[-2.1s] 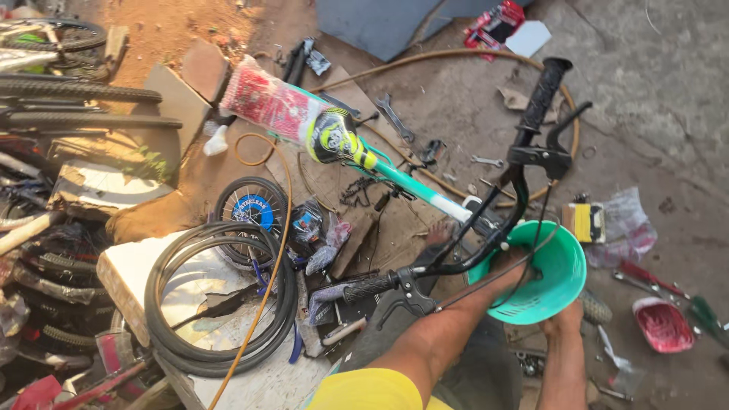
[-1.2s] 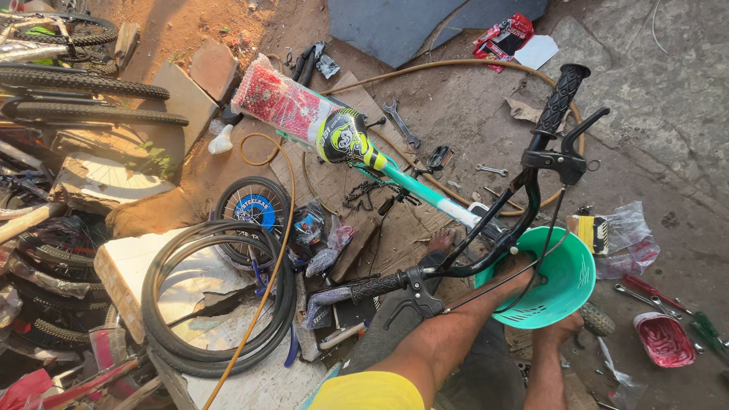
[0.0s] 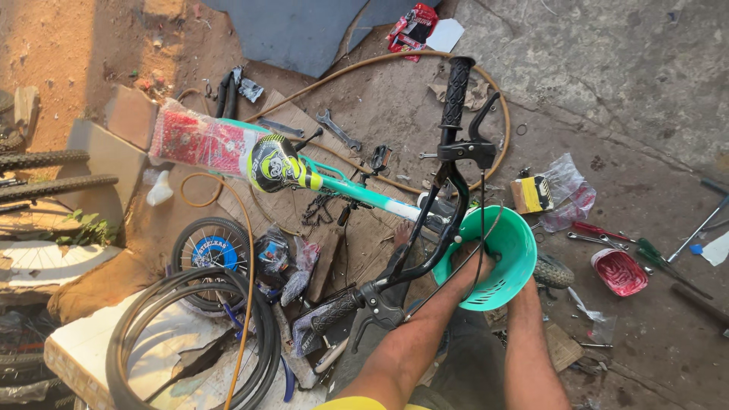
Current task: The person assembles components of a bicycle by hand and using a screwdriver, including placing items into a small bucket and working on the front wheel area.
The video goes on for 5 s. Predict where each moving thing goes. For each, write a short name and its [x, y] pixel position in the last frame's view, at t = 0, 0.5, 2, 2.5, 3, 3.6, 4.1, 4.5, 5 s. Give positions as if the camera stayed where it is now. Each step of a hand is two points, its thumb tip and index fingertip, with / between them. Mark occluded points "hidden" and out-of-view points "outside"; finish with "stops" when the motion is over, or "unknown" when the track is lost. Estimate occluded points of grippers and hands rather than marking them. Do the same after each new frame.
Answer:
green plastic bicycle basket: [490, 259] [488, 261] [476, 260] [476, 258] [476, 260] [474, 262] [471, 260] stops
right hand: [508, 238]/[500, 236] [508, 250]/[499, 248] [502, 259]/[503, 254] [506, 254]/[506, 251] [499, 255]/[499, 253] [501, 254]/[500, 249] [500, 254]/[500, 248] [499, 254]/[498, 249] [496, 255]/[490, 254]

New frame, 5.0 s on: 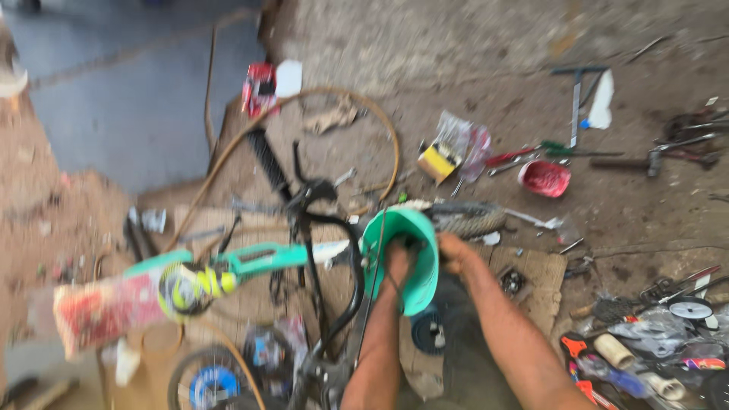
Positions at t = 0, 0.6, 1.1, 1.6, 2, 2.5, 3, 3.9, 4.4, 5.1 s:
green plastic bicycle basket: [401, 259] [393, 259] [393, 256] [391, 255] [389, 255] [386, 254] [383, 249] [391, 250] stops
left hand: [422, 244]/[416, 237] [419, 246]/[414, 241] [418, 246]/[409, 238] [418, 245]/[412, 239] [415, 243]/[408, 237] [412, 244]/[406, 241] [410, 239]/[405, 235] [405, 248]/[402, 252] [397, 314]/[395, 315] [436, 337]/[427, 344]
right hand: [424, 237]/[418, 241] [432, 237]/[425, 233] [434, 235]/[432, 231] [431, 224]/[428, 229] [434, 228]/[420, 230] [430, 229]/[416, 234] [426, 222]/[424, 225] [447, 258]/[453, 251] [577, 314]/[577, 313] [506, 186]/[509, 167]

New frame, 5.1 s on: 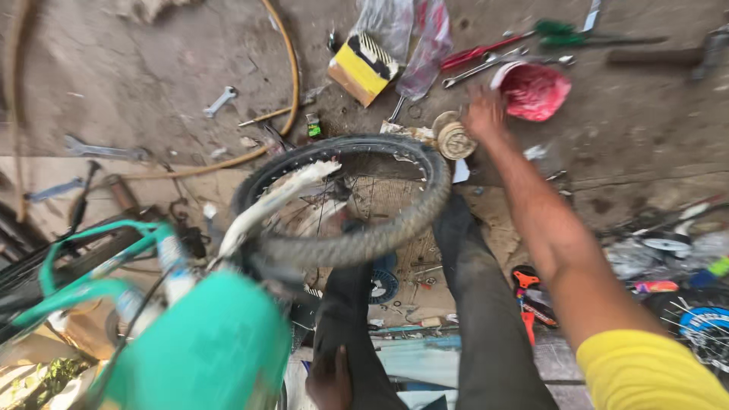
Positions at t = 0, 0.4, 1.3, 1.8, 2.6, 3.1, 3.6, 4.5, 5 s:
red screwdriver: [478, 51] [498, 55] outside outside outside outside outside outside outside
green plastic bicycle basket: [205, 347] [205, 347] [205, 347] [205, 347] [205, 347] [222, 338] outside stops
left hand: [343, 348]/[332, 354] [346, 346]/[337, 354] outside [324, 403]/[326, 393] [326, 380]/[352, 343] [314, 294]/[315, 263] [280, 337]/[257, 320] [284, 349]/[261, 309] [281, 349]/[258, 315]
right hand: [461, 115]/[469, 82] [457, 71]/[461, 64] outside unknown

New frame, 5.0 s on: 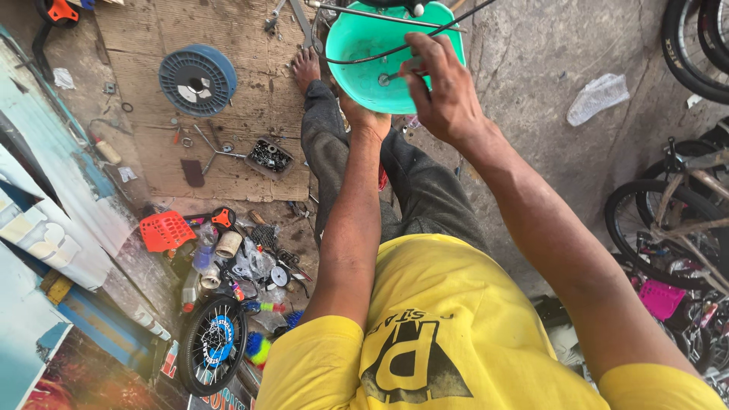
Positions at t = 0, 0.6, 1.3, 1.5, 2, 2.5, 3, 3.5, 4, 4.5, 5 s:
red screwdriver: [412, 68] [419, 72] [410, 72] [413, 78] [412, 82] [416, 83] [414, 85] [400, 83] [402, 77] stops
right hand: [410, 72]/[412, 38] [419, 72]/[428, 51] [413, 76]/[411, 47] [421, 81]/[416, 57] [425, 88]/[416, 69] [429, 87]/[421, 71] [424, 90]/[419, 78] [402, 91]/[390, 71] [391, 87]/[409, 46] [394, 78]/[394, 53] [394, 78]/[397, 53]

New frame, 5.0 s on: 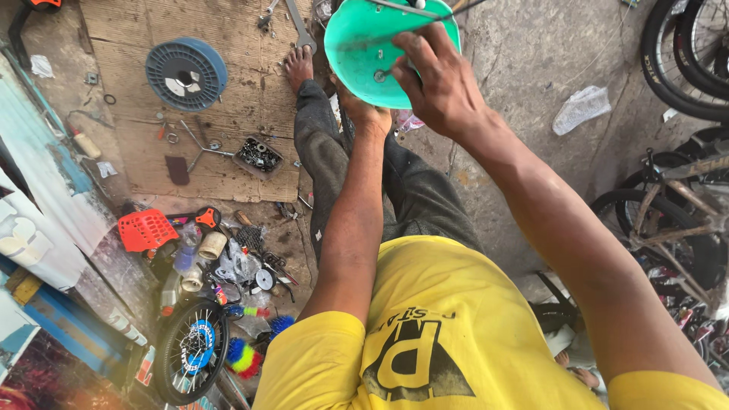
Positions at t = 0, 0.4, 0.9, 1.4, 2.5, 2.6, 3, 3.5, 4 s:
right hand: [396, 69]/[401, 42] [402, 59]/[400, 38] [399, 53]/[403, 32] [388, 61]/[401, 44] [398, 69]/[389, 49] [387, 73]/[383, 52] [377, 79]/[378, 45] [395, 71]/[400, 48] [385, 80]/[383, 61]

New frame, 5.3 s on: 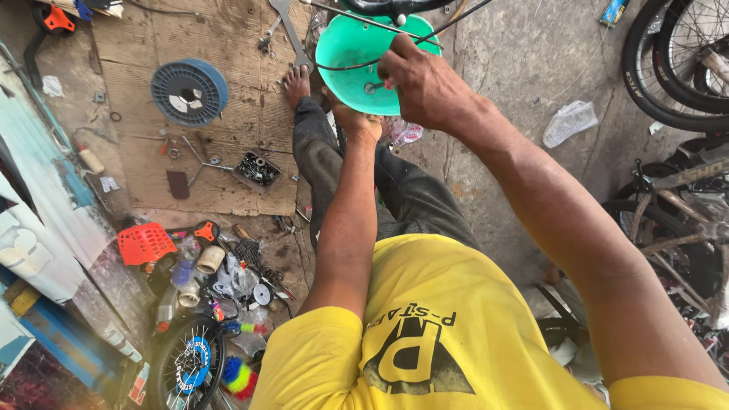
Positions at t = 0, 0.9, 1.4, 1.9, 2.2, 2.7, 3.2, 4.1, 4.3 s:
left hand: [326, 88]/[350, 77] [324, 89]/[346, 67] [325, 90]/[345, 68] [360, 83]/[369, 83] [359, 83]/[366, 87] [357, 81]/[368, 76] stops
right hand: [384, 83]/[383, 69] [385, 78]/[402, 63] [390, 92]/[379, 74] [371, 79]/[389, 59] [378, 71]/[383, 63] [374, 83]/[393, 68] [390, 77]/[383, 66] [383, 77]/[380, 57] [371, 90]/[396, 67]

